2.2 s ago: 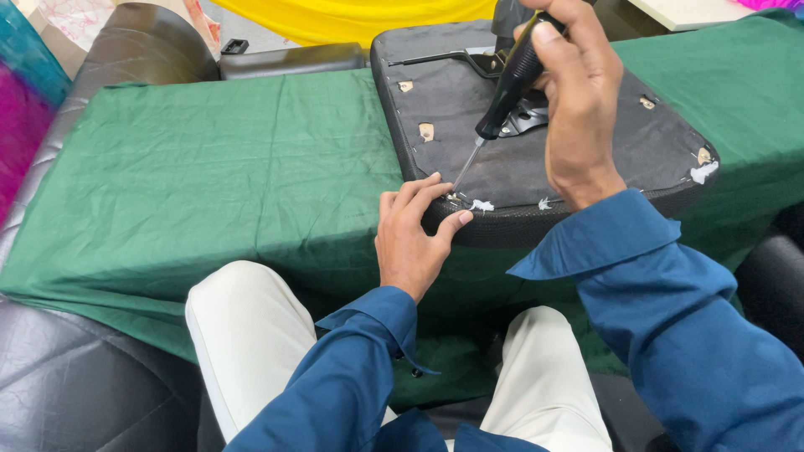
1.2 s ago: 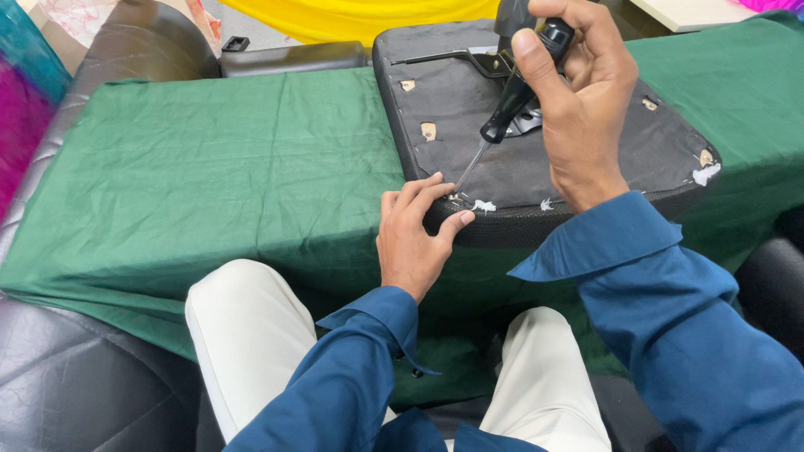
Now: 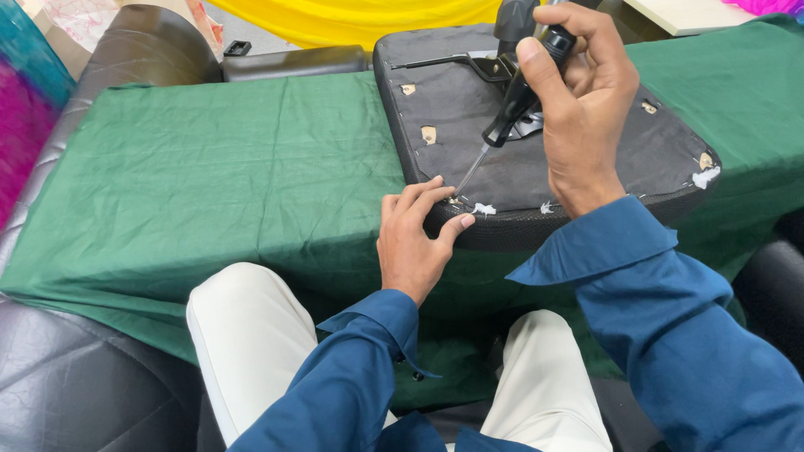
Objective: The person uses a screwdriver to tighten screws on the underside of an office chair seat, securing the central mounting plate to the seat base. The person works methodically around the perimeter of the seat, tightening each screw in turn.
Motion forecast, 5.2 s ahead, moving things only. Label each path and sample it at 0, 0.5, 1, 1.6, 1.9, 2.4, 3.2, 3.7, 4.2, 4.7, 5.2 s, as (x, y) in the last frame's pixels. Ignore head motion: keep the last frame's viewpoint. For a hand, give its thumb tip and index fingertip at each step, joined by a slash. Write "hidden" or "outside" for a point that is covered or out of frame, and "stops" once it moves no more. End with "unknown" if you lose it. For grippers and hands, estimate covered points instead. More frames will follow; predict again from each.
black-handled screwdriver: (510, 108) (504, 105) (504, 108) (503, 108) (506, 108) (505, 108) (504, 108) (502, 108) (500, 110) (498, 116) (512, 125)
right hand: (529, 45)/(539, 23) (549, 47)/(545, 8) (558, 51)/(551, 0) (556, 52)/(545, 4) (529, 50)/(541, 14) (543, 45)/(542, 0) (537, 55)/(544, 7) (536, 57)/(539, 2) (513, 59)/(529, 28) (529, 62)/(540, 13) (536, 60)/(560, 30)

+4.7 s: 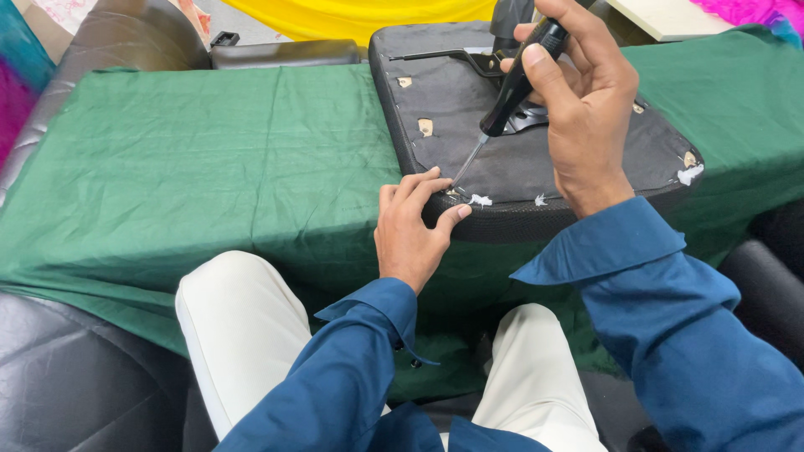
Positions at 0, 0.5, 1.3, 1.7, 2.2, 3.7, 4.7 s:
black-handled screwdriver: (507, 100) (519, 111) (648, 89) (608, 90) (610, 67) (610, 67) (570, 93)
left hand: (466, 211)/(448, 186) (468, 211)/(450, 185) (459, 186)/(449, 183) (512, 136)/(503, 135) (546, 101)/(539, 105) (531, 113)/(513, 83) (417, 114)/(406, 119)
right hand: (531, 54)/(543, 5) (537, 52)/(561, 24) (666, 90)/(696, 103) (585, 124)/(610, 124) (602, 79)/(612, 76) (541, 68)/(534, 63) (513, 133)/(521, 119)

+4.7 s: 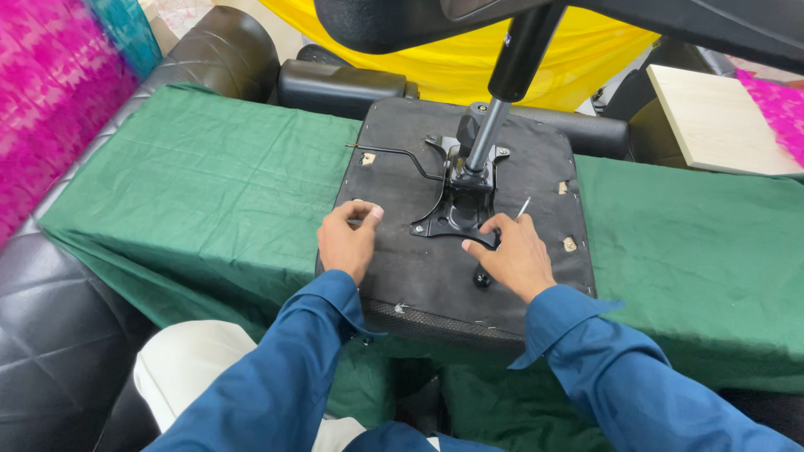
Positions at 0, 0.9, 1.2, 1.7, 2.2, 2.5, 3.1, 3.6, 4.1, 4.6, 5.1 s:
black-handled screwdriver: (500, 242) (496, 167) (449, 178) (411, 171) (384, 154) (379, 155) (371, 156) (366, 159) (367, 160) (361, 159) (355, 163)
left hand: (378, 213)/(372, 212) (358, 212)/(356, 206) (355, 215)/(352, 209) (353, 209)/(349, 207) (354, 211)/(350, 206) (354, 210)/(352, 203) (354, 212)/(353, 202) (359, 225)/(352, 206) stops
right hand: (465, 249)/(486, 235) (510, 161)/(534, 140) (455, 162)/(466, 136) (412, 151)/(417, 122) (389, 135)/(393, 104) (381, 139)/(386, 108) (373, 147)/(372, 111) (364, 153)/(358, 119) (371, 146)/(363, 113) (369, 143)/(360, 101) (364, 137)/(354, 105)

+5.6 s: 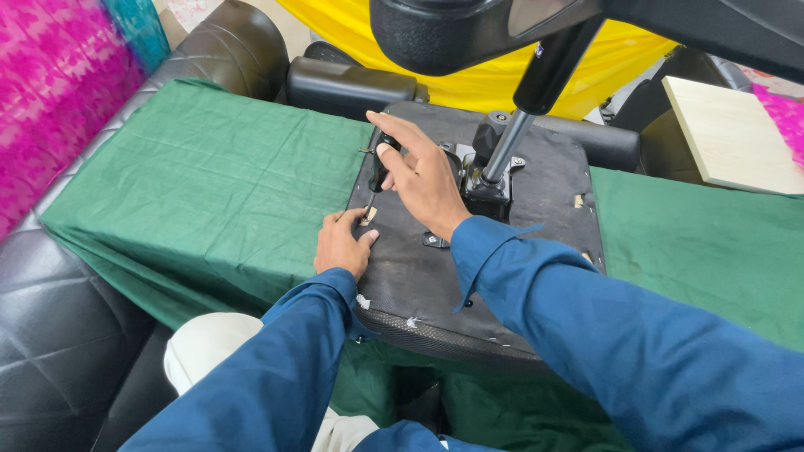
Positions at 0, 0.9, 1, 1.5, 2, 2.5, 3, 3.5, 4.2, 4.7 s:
left hand: (375, 234)/(364, 212) (373, 241)/(370, 230) (373, 240)/(370, 229) (371, 241)/(361, 225) (371, 241)/(362, 218) stops

